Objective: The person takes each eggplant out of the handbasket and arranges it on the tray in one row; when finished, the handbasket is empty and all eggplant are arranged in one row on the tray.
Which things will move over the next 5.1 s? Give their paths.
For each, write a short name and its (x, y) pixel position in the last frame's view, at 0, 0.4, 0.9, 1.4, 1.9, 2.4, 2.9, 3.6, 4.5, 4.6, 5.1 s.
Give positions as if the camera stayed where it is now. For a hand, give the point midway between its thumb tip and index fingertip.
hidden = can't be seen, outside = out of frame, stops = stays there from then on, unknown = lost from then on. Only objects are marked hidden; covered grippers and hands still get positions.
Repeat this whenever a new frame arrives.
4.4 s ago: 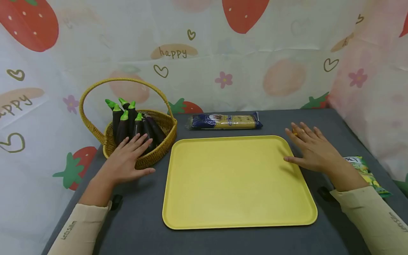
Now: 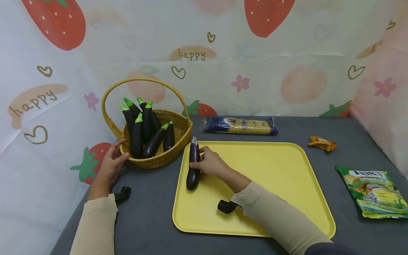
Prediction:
eggplant with purple stem: (194, 165) (190, 166) (184, 168) stops
eggplant with green stem: (169, 137) (169, 137) (169, 137) (166, 141) (163, 130) (195, 148) (206, 164) (197, 168) stops
eggplant with green stem: (155, 141) (155, 141) (155, 141) (155, 141) (155, 141) (155, 141) (155, 141) (155, 141) (159, 136) (158, 133) (161, 125)
right hand: (193, 155) (190, 155) (166, 126) (167, 129) (165, 124) (191, 138) (201, 149) (187, 131) (162, 128) (160, 126) (169, 123)

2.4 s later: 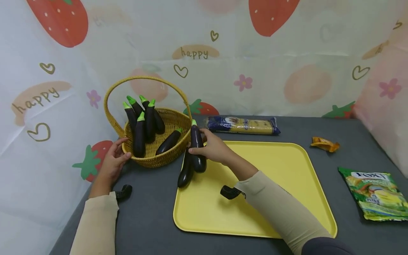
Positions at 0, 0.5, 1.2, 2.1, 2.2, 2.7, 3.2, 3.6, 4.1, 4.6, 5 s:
eggplant with green stem: (198, 147) (208, 163) (199, 167) stops
eggplant with green stem: (169, 142) (169, 142) (169, 142) (162, 136) (161, 132) (166, 126) (211, 145) (215, 162) stops
right hand: (193, 138) (202, 148) (189, 130) (164, 127) (162, 124) (171, 122) (210, 138) (212, 154) (211, 152) (171, 132) (146, 137)

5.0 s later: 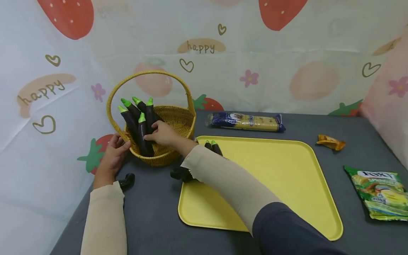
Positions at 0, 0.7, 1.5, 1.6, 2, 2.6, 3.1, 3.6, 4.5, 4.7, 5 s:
eggplant with green stem: (145, 137) (139, 142) (181, 122) (191, 125) (232, 138) (234, 162) stops
eggplant with green stem: (150, 117) (150, 117) (150, 117) (150, 117) (150, 117) (150, 117) (150, 117) (150, 117) (149, 131) (153, 125) (172, 116)
right hand: (150, 132) (142, 137) (176, 118) (186, 120) (222, 130) (227, 150) (223, 141) (163, 122) (149, 129) (151, 123) (165, 112)

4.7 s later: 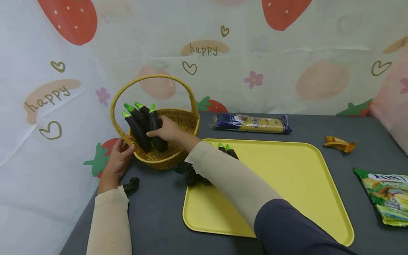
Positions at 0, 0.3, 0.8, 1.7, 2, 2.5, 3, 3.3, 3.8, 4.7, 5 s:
eggplant with green stem: (157, 129) (176, 120) (217, 131) (251, 162) (253, 165) (252, 166) stops
eggplant with green stem: (138, 132) (138, 132) (138, 132) (138, 132) (138, 132) (138, 132) (138, 132) (138, 132) (138, 133) (149, 133) (169, 125)
right hand: (154, 126) (169, 115) (211, 119) (245, 147) (245, 151) (247, 151) (212, 132) (172, 130) (145, 132) (152, 131) (168, 123)

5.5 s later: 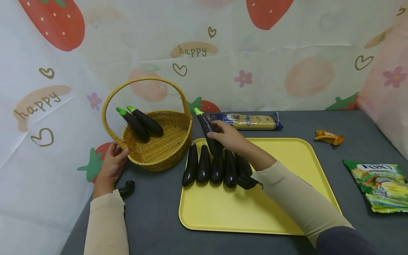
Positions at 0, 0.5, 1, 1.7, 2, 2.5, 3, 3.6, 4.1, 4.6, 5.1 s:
eggplant with green stem: (209, 133) (252, 142) (263, 162) (262, 164) (261, 165) (263, 162) stops
eggplant with green stem: (147, 123) (147, 123) (147, 123) (147, 123) (147, 123) (147, 123) (147, 123) (144, 127) (150, 128) (193, 123) (238, 140)
right hand: (206, 127) (244, 136) (255, 152) (254, 155) (254, 156) (227, 136) (168, 126) (149, 130) (155, 130) (186, 118) (229, 130)

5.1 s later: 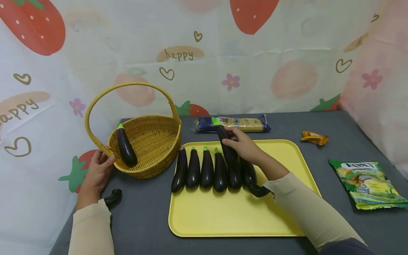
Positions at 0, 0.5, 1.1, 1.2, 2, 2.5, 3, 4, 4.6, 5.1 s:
eggplant with green stem: (227, 143) (260, 149) (263, 166) stops
eggplant with green stem: (126, 147) (126, 147) (126, 147) (126, 147) (126, 147) (126, 147) (126, 146) (148, 134) (209, 134) (259, 142)
right hand: (218, 133) (252, 140) (254, 155) (254, 156) (224, 139) (149, 142) (130, 142) (148, 133) (201, 131) (251, 131)

